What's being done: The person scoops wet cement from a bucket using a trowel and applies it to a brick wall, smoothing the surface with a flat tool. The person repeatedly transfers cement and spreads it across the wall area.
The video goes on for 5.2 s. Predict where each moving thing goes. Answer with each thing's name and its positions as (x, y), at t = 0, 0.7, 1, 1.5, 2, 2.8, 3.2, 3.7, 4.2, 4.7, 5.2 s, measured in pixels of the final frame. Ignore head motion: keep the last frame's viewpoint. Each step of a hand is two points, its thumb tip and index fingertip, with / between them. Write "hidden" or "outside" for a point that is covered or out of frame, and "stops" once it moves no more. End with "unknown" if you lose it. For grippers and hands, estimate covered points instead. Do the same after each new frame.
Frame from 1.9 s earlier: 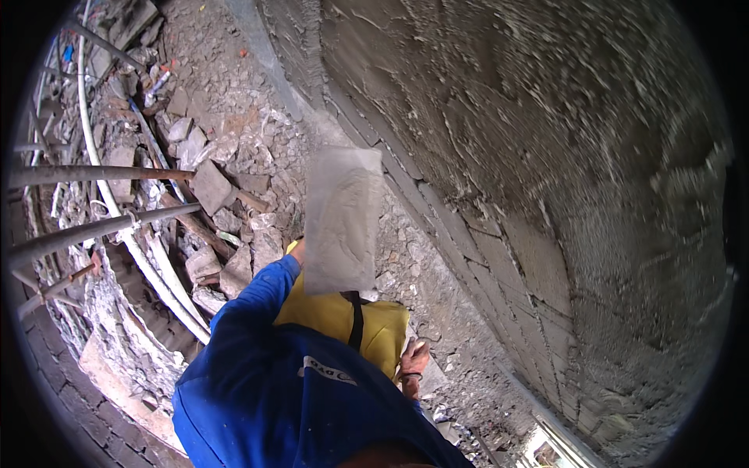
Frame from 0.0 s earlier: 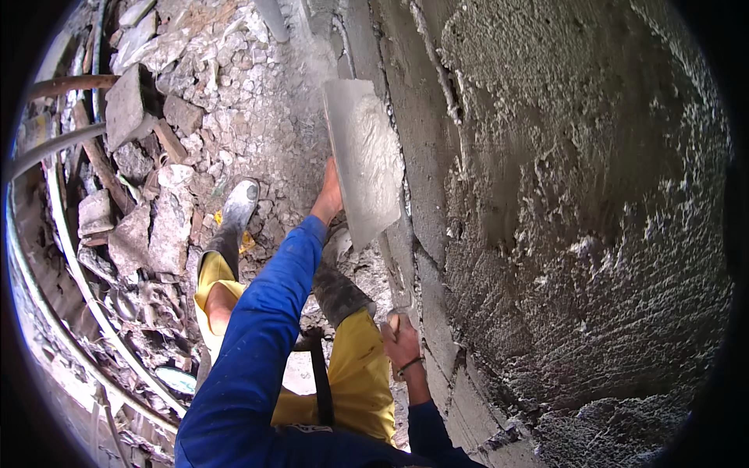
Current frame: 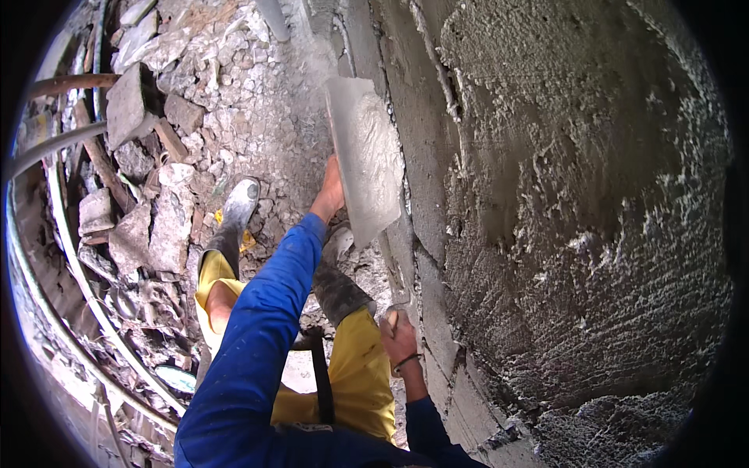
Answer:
rectangular wooden plastering float: (364, 158) (426, 145) (557, 233) (324, 268) (304, 247) (414, 132) (506, 366) (302, 274) (275, 290) (458, 206) hidden
pointed steel trowel with wooden handle: (396, 295) (410, 271) (413, 303) (422, 327) (411, 177) (407, 362) (408, 360) (392, 402) (590, 298) (417, 397) (417, 364)
left hand: (348, 150)/(361, 155) (411, 103)/(407, 151) (537, 254)/(514, 250) (290, 265)/(315, 260) (289, 262)/(302, 238) (400, 106)/(399, 138) (486, 391)/(475, 364) (264, 264)/(293, 270) (248, 273)/(277, 280) (426, 162)/(438, 192) unknown
right hand: (384, 320)/(393, 317) (395, 307)/(406, 303) (398, 311)/(415, 298) (383, 371)/(403, 367) (383, 255)/(400, 241) (386, 388)/(391, 387) (391, 376)/(397, 372) (378, 441)/(399, 426) (475, 409)/(489, 396) (390, 421)/(394, 419) (392, 391)/(394, 385)

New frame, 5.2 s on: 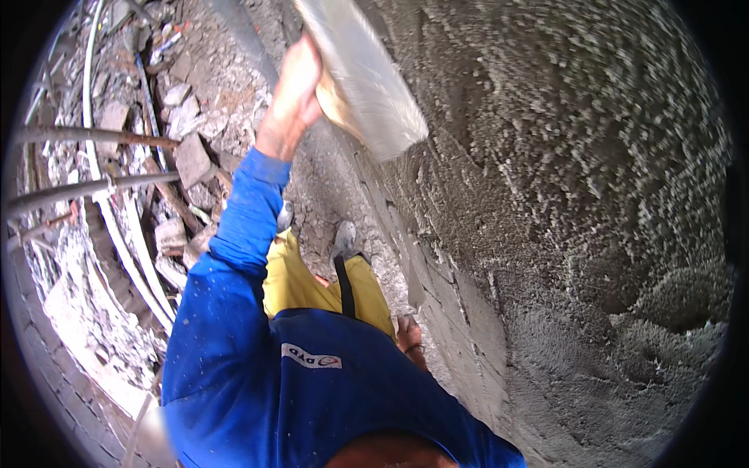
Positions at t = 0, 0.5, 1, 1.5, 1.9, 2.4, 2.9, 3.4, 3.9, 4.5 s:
rectangular wooden plastering float: (363, 76) (317, 114) (363, 147) (417, 230) (314, 163) (269, 185) (184, 226) (205, 269) (254, 308) (197, 328)
pointed steel trowel with wooden handle: (413, 295) (414, 329) (411, 325) (411, 312) (395, 242) (442, 127) (388, 173) (356, 202) (269, 207) (295, 217)
left hand: (320, 28)/(339, 31) (302, 100)/(314, 110) (348, 134)/(356, 150) (383, 222)/(405, 229) (287, 160)/(306, 159) (231, 188)/(250, 190) (164, 229)/(171, 229) (203, 279)/(192, 276) (254, 311)/(244, 314) (204, 322)/(208, 327)
right hand: (398, 317)/(402, 319) (397, 350)/(399, 348) (393, 345)/(396, 352) (404, 324)/(408, 333) (361, 277)/(376, 278) (380, 172)/(394, 175) (376, 288)/(385, 294) (351, 212)/(361, 228) (278, 221)/(290, 222) (300, 238)/(308, 229)

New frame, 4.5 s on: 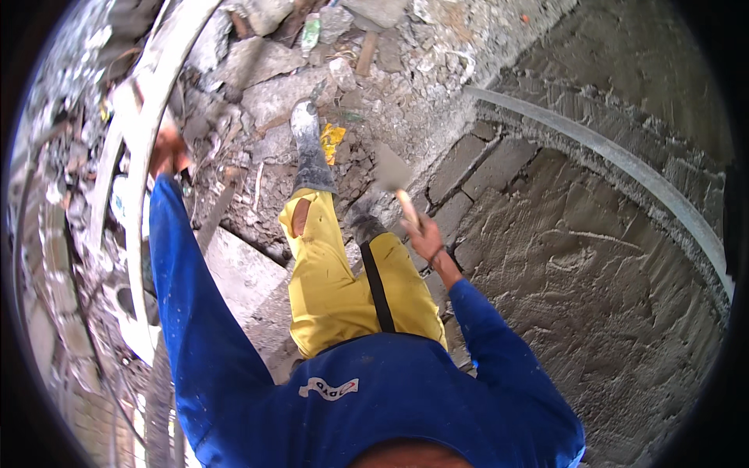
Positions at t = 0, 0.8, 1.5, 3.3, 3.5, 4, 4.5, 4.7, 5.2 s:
rectangular wooden plastering float: (150, 123) (181, 103) stops
pointed steel trowel with wooden handle: (396, 181) (247, 88) stops
left hand: (167, 131)/(162, 136) (342, 101)/(339, 83) (371, 140)/(372, 133) unknown
right hand: (403, 223)/(409, 220) (408, 121)/(409, 127) (437, 127)/(428, 133) unknown

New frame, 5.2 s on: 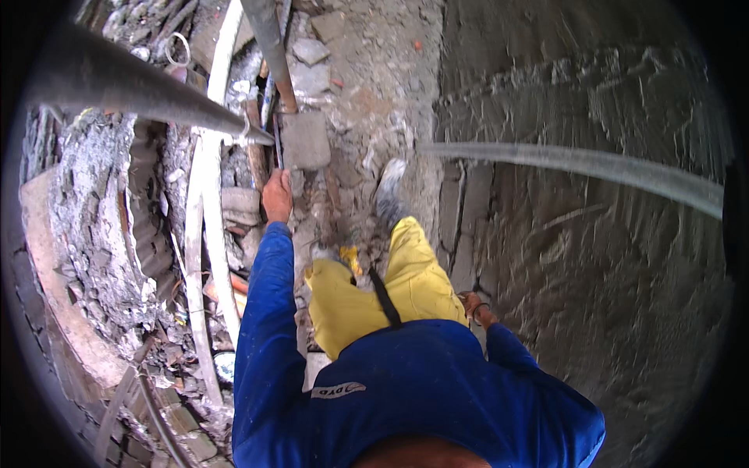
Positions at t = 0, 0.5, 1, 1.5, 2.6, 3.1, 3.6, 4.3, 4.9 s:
cement-stained white bucket: hidden hidden hidden hidden outside outside (362, 17) (357, 135) (356, 267)
left hand: (280, 173)/(278, 177) (217, 174)/(207, 174) (288, 200)/(284, 207) (333, 196)/(328, 203) (304, 161)/(285, 159) outside outside outside (373, 324)/(378, 316)
right hand: (456, 301)/(455, 299) (452, 199)/(452, 202) (429, 192)/(433, 195) (433, 194)/(437, 197) (418, 177)/(427, 183) (438, 96)/(437, 107) outside/(381, 1) (379, 60)/(378, 68) (354, 241)/(375, 251)

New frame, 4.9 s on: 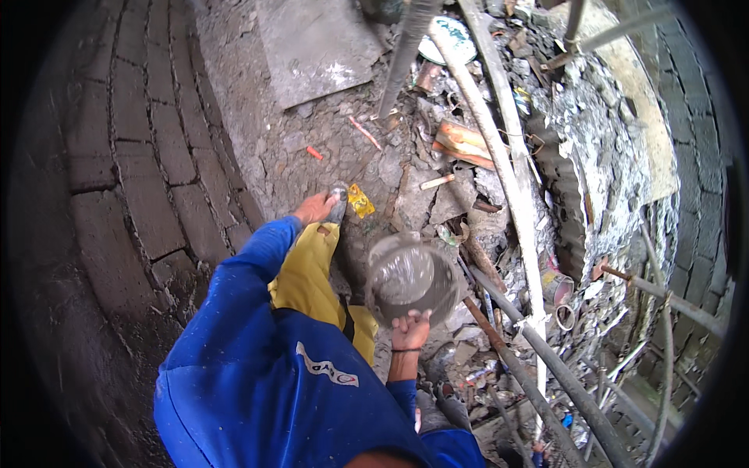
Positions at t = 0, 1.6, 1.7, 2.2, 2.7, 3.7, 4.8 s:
cement-stained white bucket: (411, 281) (302, 78) (305, 76) (294, 51) (311, 52) (305, 54) (308, 9)
left hand: (339, 198)/(329, 196) (284, 151)/(299, 144) (289, 148)/(304, 143) (282, 101)/(306, 113) (291, 98)/(317, 112) (272, 80)/(295, 96) (263, 40)/(282, 56)
right hand: (433, 312)/(414, 315) (270, 72)/(292, 63) (277, 72)/(296, 63) (300, 31)/(313, 12) (324, 33)/(323, 15) (293, 25)/(306, 21) outside

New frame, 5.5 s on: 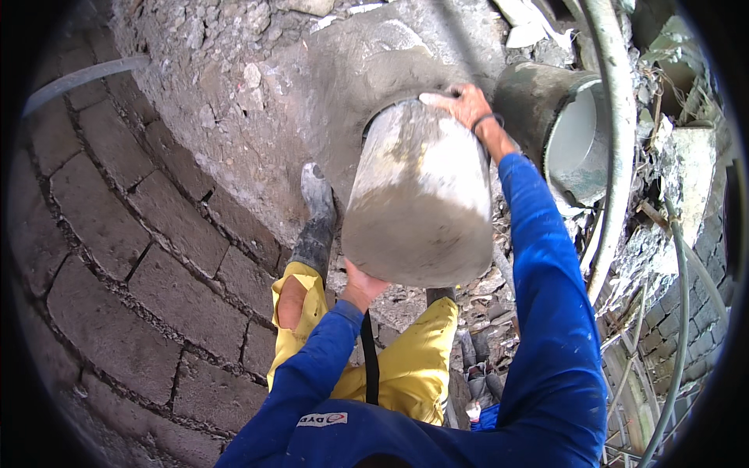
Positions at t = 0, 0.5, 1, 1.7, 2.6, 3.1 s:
cement-stained white bucket: (419, 187) (440, 274) (433, 267) (413, 259) (401, 243) (466, 320)
left hand: (348, 236)/(383, 228) (345, 276)/(373, 249) (418, 269)/(414, 244) (387, 235)/(389, 229) (362, 164)/(353, 168) (398, 132)/(378, 139)
right hand: (428, 100)/(450, 97) (514, 227)/(505, 228) (463, 248)/(455, 247) (458, 257)/(450, 253) (442, 283)/(430, 279) (489, 398)/(471, 397)

